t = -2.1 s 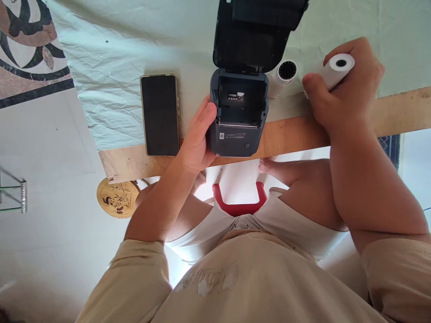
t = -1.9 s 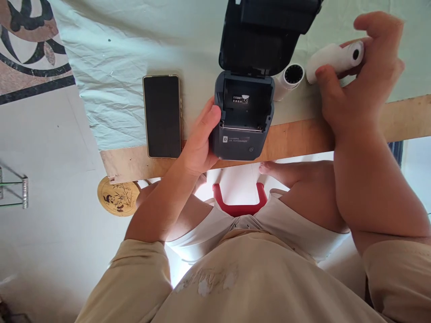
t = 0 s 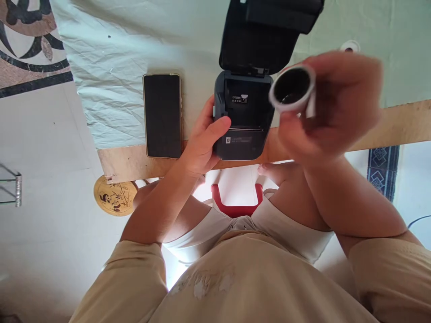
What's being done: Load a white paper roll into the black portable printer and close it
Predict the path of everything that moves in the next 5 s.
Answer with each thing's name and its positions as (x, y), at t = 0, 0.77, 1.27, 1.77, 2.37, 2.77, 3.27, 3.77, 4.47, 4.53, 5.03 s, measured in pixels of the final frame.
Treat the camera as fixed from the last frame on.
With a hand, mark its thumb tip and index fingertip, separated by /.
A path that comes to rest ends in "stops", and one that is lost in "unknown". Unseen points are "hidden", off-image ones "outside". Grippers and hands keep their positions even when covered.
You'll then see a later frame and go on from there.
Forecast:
white paper roll with wide black core: (294, 91) (248, 109) (240, 112) (247, 118) (240, 133) (237, 145) (237, 149) (238, 148) (238, 147) (237, 148) (243, 123)
left hand: (229, 113)/(233, 97) (229, 115)/(233, 100) (236, 128)/(228, 108) (239, 137)/(232, 104) (233, 126)/(227, 114) (223, 117)/(225, 97) (222, 118)/(226, 93) (211, 104)/(232, 90) (201, 98)/(228, 96) (203, 99)/(229, 98) (214, 102)/(231, 97)
right hand: (287, 117)/(295, 72) (256, 116)/(252, 120) (252, 131)/(252, 112) unknown

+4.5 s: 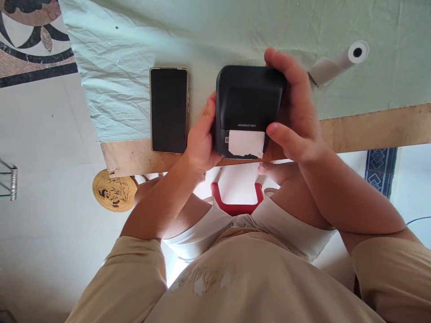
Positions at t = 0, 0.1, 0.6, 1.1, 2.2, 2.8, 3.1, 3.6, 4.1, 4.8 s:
white paper roll with wide black core: (246, 143) (245, 143) (255, 117) (262, 106) hidden (300, 81) stops
white paper roll with narrow core: (345, 60) (345, 60) (345, 60) (345, 60) (345, 60) (345, 60) (345, 60) (387, 42) (344, 61) (251, 102)
left hand: (211, 92)/(237, 91) (213, 93)/(238, 93) (225, 95)/(242, 91) (236, 100)/(251, 90) (230, 102)/(248, 95) (231, 100)/(248, 95) (232, 100)/(247, 94) (232, 101)/(248, 96) (233, 102)/(245, 96) (239, 112)/(242, 95)

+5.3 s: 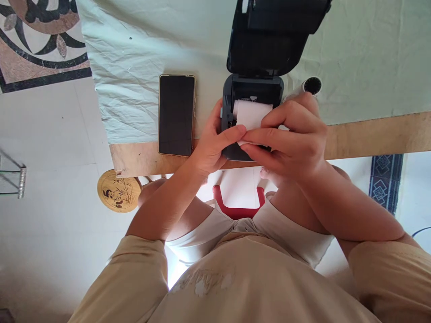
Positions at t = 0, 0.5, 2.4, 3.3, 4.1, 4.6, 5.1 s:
black portable printer: (251, 118) (249, 118) (253, 113) (252, 112) (246, 116) (258, 121) (262, 121)
white paper roll with narrow core: (254, 115) (249, 118) (247, 149) (247, 148) (239, 152) (254, 144) (270, 119)
left hand: (245, 122)/(242, 104) (245, 132)/(238, 110) (233, 121)/(240, 93) (214, 97)/(246, 104) (216, 104)/(244, 108) (224, 107)/(251, 108) (242, 112)/(254, 97)
right hand: (249, 140)/(248, 141) (254, 139)/(265, 117) (274, 138)/(281, 59) (276, 124)/(280, 61) unknown

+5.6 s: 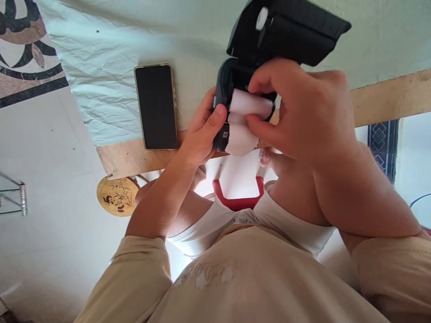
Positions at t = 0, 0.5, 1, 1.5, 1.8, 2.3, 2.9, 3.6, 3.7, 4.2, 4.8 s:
black portable printer: (244, 106) (236, 99) (238, 97) (238, 97) (238, 97) (229, 94) (233, 99) (233, 99) (232, 99) (230, 97) (236, 96)
white paper roll with wide black core: (282, 60) (282, 60) (282, 60) (282, 60) (279, 64) (282, 82) (244, 86) (231, 100) (228, 98) (226, 98) (237, 102)
white paper roll with narrow core: (251, 105) (349, 53) (335, 49) (333, 45) stops
left hand: (225, 99)/(238, 88) (198, 87)/(232, 94) (209, 84)/(239, 90) (207, 84)/(236, 90) (202, 84)/(237, 90) (196, 84)/(231, 82) (217, 93)/(226, 85) (215, 95)/(224, 89) (224, 104)/(222, 90) (225, 107)/(217, 84) (234, 121)/(226, 93)
right hand: (256, 119)/(252, 99) (349, 59)/(359, 35) (316, 77)/(335, 27) (331, 79)/outside (278, 89)/(268, 48) (287, 83)/(280, 52) (255, 109)/(254, 81) (238, 114)/(235, 121) (233, 122)/(234, 126) (236, 119)/(245, 95) (271, 79)/(268, 33)

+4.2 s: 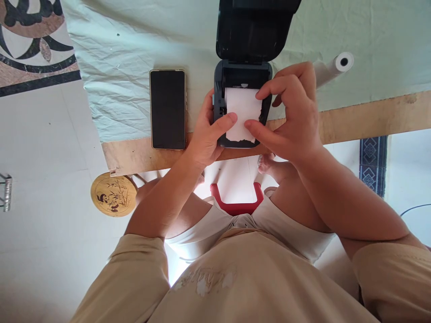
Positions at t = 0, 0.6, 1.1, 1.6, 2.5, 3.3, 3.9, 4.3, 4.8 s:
black portable printer: (242, 104) (248, 104) (246, 105) (244, 104) (246, 105) (249, 102) (252, 109) (248, 105) (246, 105)
white paper roll with wide black core: (242, 104) (250, 109) (242, 139) (241, 137) (243, 137) (248, 111) (255, 111) (328, 64) (302, 90)
left hand: (237, 112)/(230, 91) (244, 126)/(237, 100) (231, 107)/(235, 93) (224, 100)/(239, 100) (209, 92)/(239, 94) (223, 93)/(246, 93) (237, 101)/(248, 95) (225, 91)/(245, 97) (219, 92)/(244, 96)
right hand: (246, 124)/(256, 103) (283, 91)/(284, 53) (265, 116)/(269, 55) (257, 120)/(264, 54) (262, 124)/(264, 54) (282, 94)/(290, 76) (256, 116)/(253, 102) (311, 98)/(305, 67) (280, 90)/(295, 96)

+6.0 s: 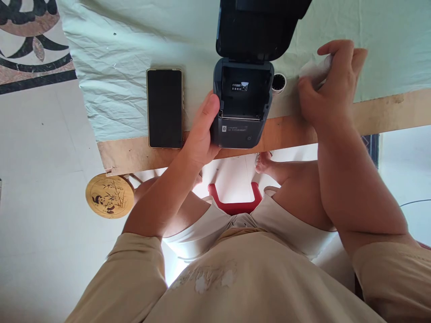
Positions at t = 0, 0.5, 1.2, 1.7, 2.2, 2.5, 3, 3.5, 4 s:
white paper roll with narrow core: (320, 69) (349, 52) (246, 89) (239, 99) (233, 103) (235, 102) (238, 103) (248, 112) (240, 125)
left hand: (213, 91)/(237, 95) (213, 90)/(237, 94) (227, 101)/(234, 96) (227, 102)/(234, 98) (237, 114)/(228, 100) (238, 117)/(228, 94) (240, 121)/(230, 97) (244, 133)/(232, 91) (242, 124)/(230, 93)
right hand: (307, 91)/(313, 56) (347, 65)/(352, 40) (255, 109)/(251, 82) (257, 101)/(250, 104) (234, 133)/(238, 127) (245, 118)/(250, 102) (247, 119)/(254, 100) (298, 72)/outside (257, 117)/(258, 106)

